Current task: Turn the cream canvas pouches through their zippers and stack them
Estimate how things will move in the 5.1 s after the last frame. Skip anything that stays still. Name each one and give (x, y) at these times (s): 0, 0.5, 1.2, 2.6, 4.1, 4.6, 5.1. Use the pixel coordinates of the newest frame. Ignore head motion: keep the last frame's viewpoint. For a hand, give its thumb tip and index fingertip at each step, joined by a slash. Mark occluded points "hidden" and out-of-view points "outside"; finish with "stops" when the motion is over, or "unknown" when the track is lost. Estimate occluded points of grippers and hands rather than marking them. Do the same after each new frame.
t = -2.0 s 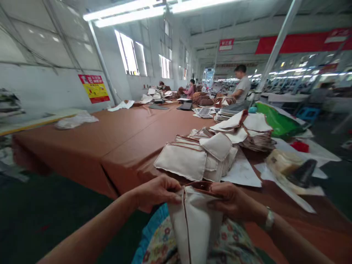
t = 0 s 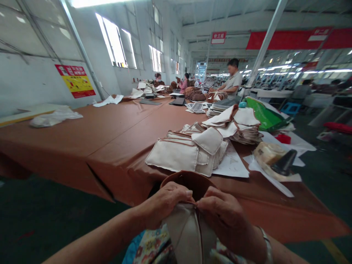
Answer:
cream canvas pouch with brown trim: (190, 227) (196, 234) (198, 234) (191, 239) (188, 243) (194, 248) (203, 246)
left hand: (195, 196)/(194, 211) (200, 212)/(195, 218) (198, 213)/(192, 220) (201, 217)/(200, 223) (199, 218)/(190, 232) (198, 219)/(186, 228) (202, 230)/(199, 236)
right hand: (204, 210)/(198, 214) (217, 218)/(207, 204) (217, 203)/(215, 226) (207, 216)/(198, 212) (208, 231)/(211, 239) (202, 229)/(205, 239) (211, 229)/(213, 234)

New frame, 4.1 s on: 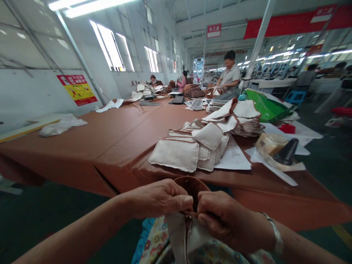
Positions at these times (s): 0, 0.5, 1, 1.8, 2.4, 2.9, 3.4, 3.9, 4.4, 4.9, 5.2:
cream canvas pouch with brown trim: (187, 229) (192, 232) (200, 229) (157, 195) (215, 99) (217, 109) stops
cream canvas pouch with brown trim: (208, 136) (208, 136) (208, 136) (208, 136) (208, 136) (210, 116) (219, 177) (203, 198) (191, 205) (197, 200) (194, 197)
left hand: (195, 206)/(189, 219) (195, 207)/(185, 216) (198, 216)/(196, 222) (177, 180)/(179, 175) (176, 179)/(179, 173) (180, 176)/(182, 164) (210, 161)/(205, 160) (199, 171)/(191, 177) (191, 189)/(189, 185) (195, 185)/(194, 177) (193, 175)/(192, 178)
right hand: (206, 218)/(208, 224) (199, 215)/(204, 225) (206, 215)/(209, 219) (184, 205)/(182, 194) (221, 119)/(221, 121) (221, 97)/(222, 98) (216, 165)/(218, 166) (203, 177)/(206, 182) (195, 180)/(189, 183) (199, 181)/(201, 182) (201, 174)/(200, 180)

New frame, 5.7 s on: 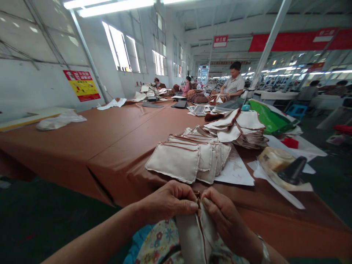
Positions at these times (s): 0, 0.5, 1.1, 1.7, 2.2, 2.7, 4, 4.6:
cream canvas pouch with brown trim: (196, 233) (200, 240) (199, 246) (203, 248) (201, 249) (203, 251) (198, 255) (200, 258)
left hand: (201, 209)/(197, 213) (190, 211)/(189, 217) (189, 208)/(191, 221) (194, 213)/(192, 217) (197, 211)/(196, 216) (192, 216)/(193, 222) (194, 213)/(192, 220) (206, 235)/(197, 238)
right hand: (205, 199)/(205, 213) (198, 211)/(204, 215) (204, 214)/(205, 217) (204, 213)/(203, 216) (204, 225)/(206, 227) (204, 220)/(202, 222) (200, 228)/(204, 235) (204, 223)/(206, 230)

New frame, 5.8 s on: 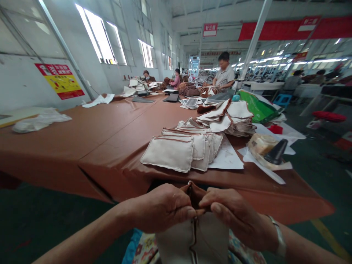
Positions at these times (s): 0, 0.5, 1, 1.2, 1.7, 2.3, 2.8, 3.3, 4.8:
cream canvas pouch with brown trim: (193, 233) (194, 236) (200, 240) (199, 238) (197, 239) (167, 237) (167, 236) (178, 223) (193, 225)
left hand: (199, 216)/(178, 222) (199, 214)/(195, 220) (205, 227)/(199, 235) (206, 219)/(198, 227) (195, 214)/(188, 223) (187, 204)/(179, 204) (185, 204)/(169, 206) (185, 208)/(179, 205) (195, 196)/(189, 200)
right hand: (212, 212)/(205, 215) (204, 218)/(208, 225) (209, 231)/(220, 231) (212, 220)/(214, 226) (209, 221)/(222, 228) (195, 204)/(202, 207) (183, 220)/(181, 203) (191, 202)/(191, 198) (195, 198)/(198, 201)

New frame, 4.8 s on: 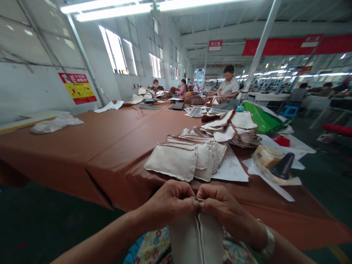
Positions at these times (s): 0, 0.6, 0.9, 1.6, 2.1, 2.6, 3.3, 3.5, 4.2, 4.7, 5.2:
cream canvas pouch with brown trim: (196, 235) (196, 238) (197, 241) (197, 245) (197, 245) (203, 243) (203, 245) (203, 246) (202, 246) (201, 244) (200, 249)
left hand: (199, 204)/(193, 209) (191, 209)/(192, 215) (192, 215)/(194, 218) (201, 217)/(194, 225) (201, 215)/(197, 223) (192, 218)/(190, 210) (193, 215)/(192, 216) (197, 217)/(193, 217) (186, 212)/(190, 217) (185, 209)/(188, 215) (206, 202)/(191, 222)
right hand: (199, 207)/(202, 211) (201, 208)/(198, 208) (201, 210)/(199, 212) (208, 224)/(203, 213) (203, 214)/(207, 223) (207, 208)/(207, 221) (204, 209)/(204, 223) (204, 208)/(205, 223) (204, 211)/(206, 224) (204, 210)/(207, 224) (209, 219)/(208, 231)

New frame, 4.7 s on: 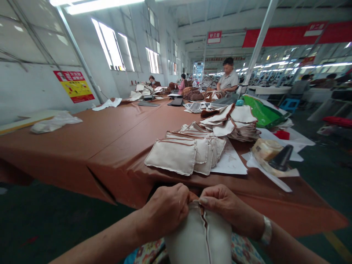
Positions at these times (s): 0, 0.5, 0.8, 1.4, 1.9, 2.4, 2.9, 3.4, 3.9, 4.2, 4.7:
cream canvas pouch with brown trim: (199, 233) (197, 237) (198, 239) (203, 244) (209, 242) (209, 236) (197, 228) (199, 225) (197, 229) (198, 234) (198, 234)
left hand: (184, 201)/(186, 207) (203, 193)/(188, 212) (203, 210)/(188, 223) (190, 215)/(193, 220) (213, 218)/(204, 226) (206, 215)/(193, 218) (187, 175)/(196, 211) (187, 203)/(193, 197) (190, 205)/(191, 207) (190, 207)/(192, 211) (190, 209)/(190, 210)
right hand: (201, 201)/(204, 214) (205, 209)/(205, 221) (204, 211)/(205, 219) (205, 215)/(209, 219) (214, 212)/(221, 221) (213, 206)/(221, 219) (211, 198)/(215, 210) (204, 212)/(198, 206) (196, 210)/(203, 214) (201, 212)/(202, 215) (201, 213)/(200, 209)

